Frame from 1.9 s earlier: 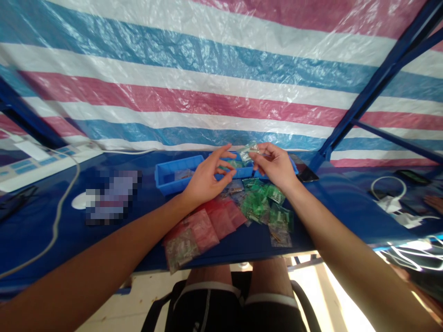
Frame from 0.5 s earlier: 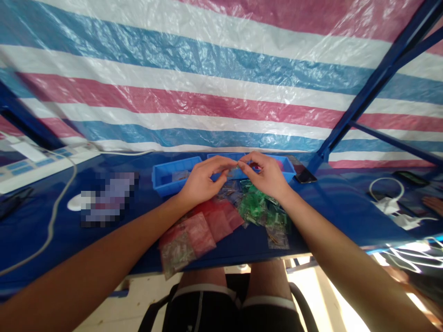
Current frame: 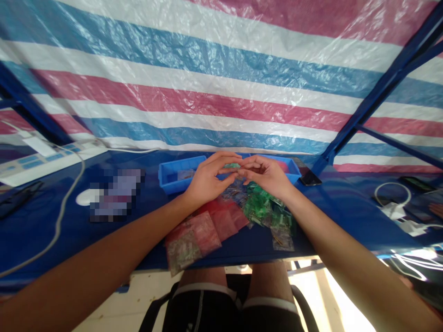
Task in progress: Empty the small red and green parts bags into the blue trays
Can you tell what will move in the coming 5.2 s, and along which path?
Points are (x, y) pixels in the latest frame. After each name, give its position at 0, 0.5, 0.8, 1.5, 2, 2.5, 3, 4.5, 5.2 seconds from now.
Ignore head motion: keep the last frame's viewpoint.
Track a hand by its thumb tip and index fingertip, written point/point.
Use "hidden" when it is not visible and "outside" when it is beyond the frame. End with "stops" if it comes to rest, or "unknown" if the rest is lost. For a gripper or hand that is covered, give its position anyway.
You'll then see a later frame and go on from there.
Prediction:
left hand: (237, 175)/(244, 164) (235, 175)/(244, 168) (236, 176)/(246, 168) (235, 178)/(247, 168) (233, 176)/(245, 169) (235, 177)/(245, 170) (241, 183)/(250, 173) (237, 176)/(244, 167) (240, 181)/(245, 171)
right hand: (241, 173)/(240, 166) (239, 177)/(241, 171) (238, 179)/(240, 173) (237, 180)/(237, 175) (238, 177)/(237, 173) (239, 176)/(239, 166) (242, 175)/(241, 164) (238, 173)/(235, 173) (238, 174)/(234, 176)

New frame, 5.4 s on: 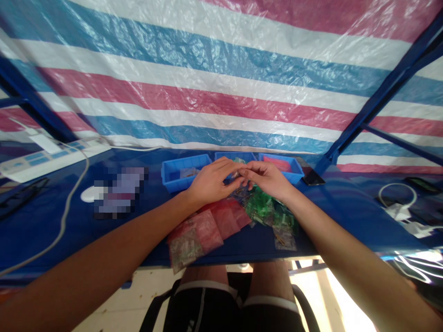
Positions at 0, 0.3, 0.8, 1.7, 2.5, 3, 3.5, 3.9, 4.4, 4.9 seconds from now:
small clear pinkish parts bag: (239, 173) (239, 175) (242, 177) (244, 170) (241, 164) (255, 156) (262, 164) hidden hidden hidden
left hand: (242, 180)/(247, 170) (242, 180)/(247, 169) (241, 186)/(251, 164) (247, 186)/(251, 165) (241, 171)/(241, 164) (250, 193)/(250, 183) (247, 198)/(252, 200) (244, 182)/(247, 180) (239, 167)/(241, 163) (241, 173)/(245, 161)
right hand: (240, 173)/(237, 176) (240, 173)/(239, 177) (243, 172)/(242, 174) (247, 168)/(246, 163) (245, 168)/(245, 168) (260, 150)/(263, 154) (257, 163)/(250, 162) (254, 170)/(242, 169) (246, 167)/(241, 166) (243, 169)/(243, 164)

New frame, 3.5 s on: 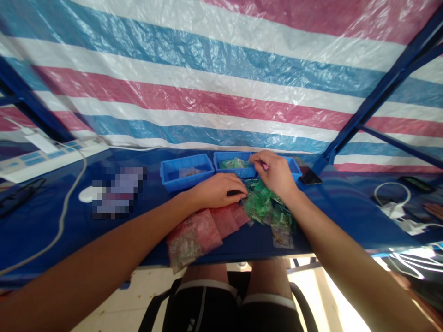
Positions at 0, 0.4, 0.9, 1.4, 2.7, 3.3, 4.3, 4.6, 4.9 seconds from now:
left hand: (245, 198)/(251, 199) (243, 181)/(246, 180) (238, 166)/(239, 163) (240, 173)/(243, 161) (242, 178)/(241, 175) (240, 178)/(242, 175) (238, 191)/(246, 190) stops
right hand: (255, 162)/(248, 162) (252, 170)/(241, 169) (244, 167)/(240, 166) (241, 169)/(241, 164) (240, 171)/(240, 173) (239, 174)/(238, 173) (235, 189)/(243, 189) stops

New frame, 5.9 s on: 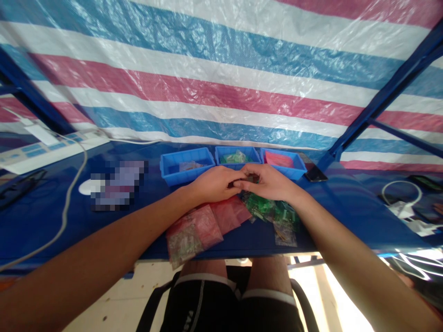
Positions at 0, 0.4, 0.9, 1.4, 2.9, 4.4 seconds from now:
left hand: (240, 187)/(244, 187) (239, 186)/(244, 186) (239, 187)/(243, 187) (240, 187)/(241, 188) (240, 185)/(247, 182) (241, 164)/(241, 159)
right hand: (237, 185)/(243, 185) (237, 185)/(242, 185) (237, 186)/(243, 185) (237, 186)/(242, 185) (238, 187)/(238, 183) (244, 167)/(244, 163)

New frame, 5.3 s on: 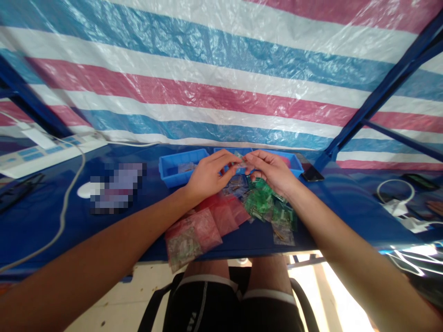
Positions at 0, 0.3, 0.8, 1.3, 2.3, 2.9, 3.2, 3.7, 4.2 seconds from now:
left hand: (237, 168)/(242, 164) (237, 168)/(239, 164) (237, 170)/(239, 167) (237, 170)/(238, 167) (241, 174)/(247, 166) (239, 169)/(242, 159) (239, 170)/(244, 159) (238, 172)/(245, 158) (239, 178)/(247, 164)
right hand: (247, 158)/(245, 161) (241, 169)/(241, 163) (241, 170)/(241, 166) (241, 168)/(240, 166) (246, 162)/(245, 160) (241, 170)/(242, 166) (242, 168)/(243, 166) (242, 165)/(244, 165) (241, 170)/(243, 173)

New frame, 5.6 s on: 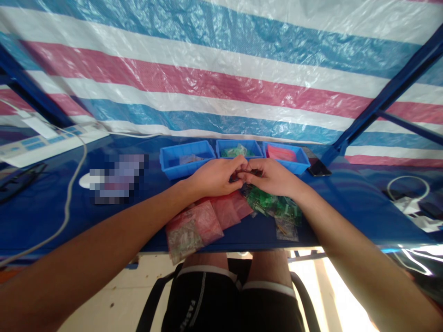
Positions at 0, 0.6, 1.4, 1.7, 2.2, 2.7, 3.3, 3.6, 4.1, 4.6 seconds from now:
small clear bag of metal parts: hidden hidden (248, 161) (250, 161) (248, 157) (245, 158) (241, 163) (241, 169) hidden hidden
left hand: (242, 181)/(244, 171) (242, 181)/(244, 171) (248, 173)/(255, 153) (246, 168)/(254, 159) (244, 165)/(248, 162) (243, 161)/(243, 158) (240, 163)/(243, 159) (239, 166)/(243, 162) (240, 176)/(242, 173) (242, 172)/(248, 165)
right hand: (239, 179)/(242, 182) (240, 179)/(242, 183) (249, 153)/(249, 161) (249, 155)/(247, 158) (250, 150)/(247, 155) (247, 154)/(240, 159) (243, 159)/(238, 168) (240, 165)/(239, 176) (242, 176)/(242, 183) (241, 177)/(239, 178)

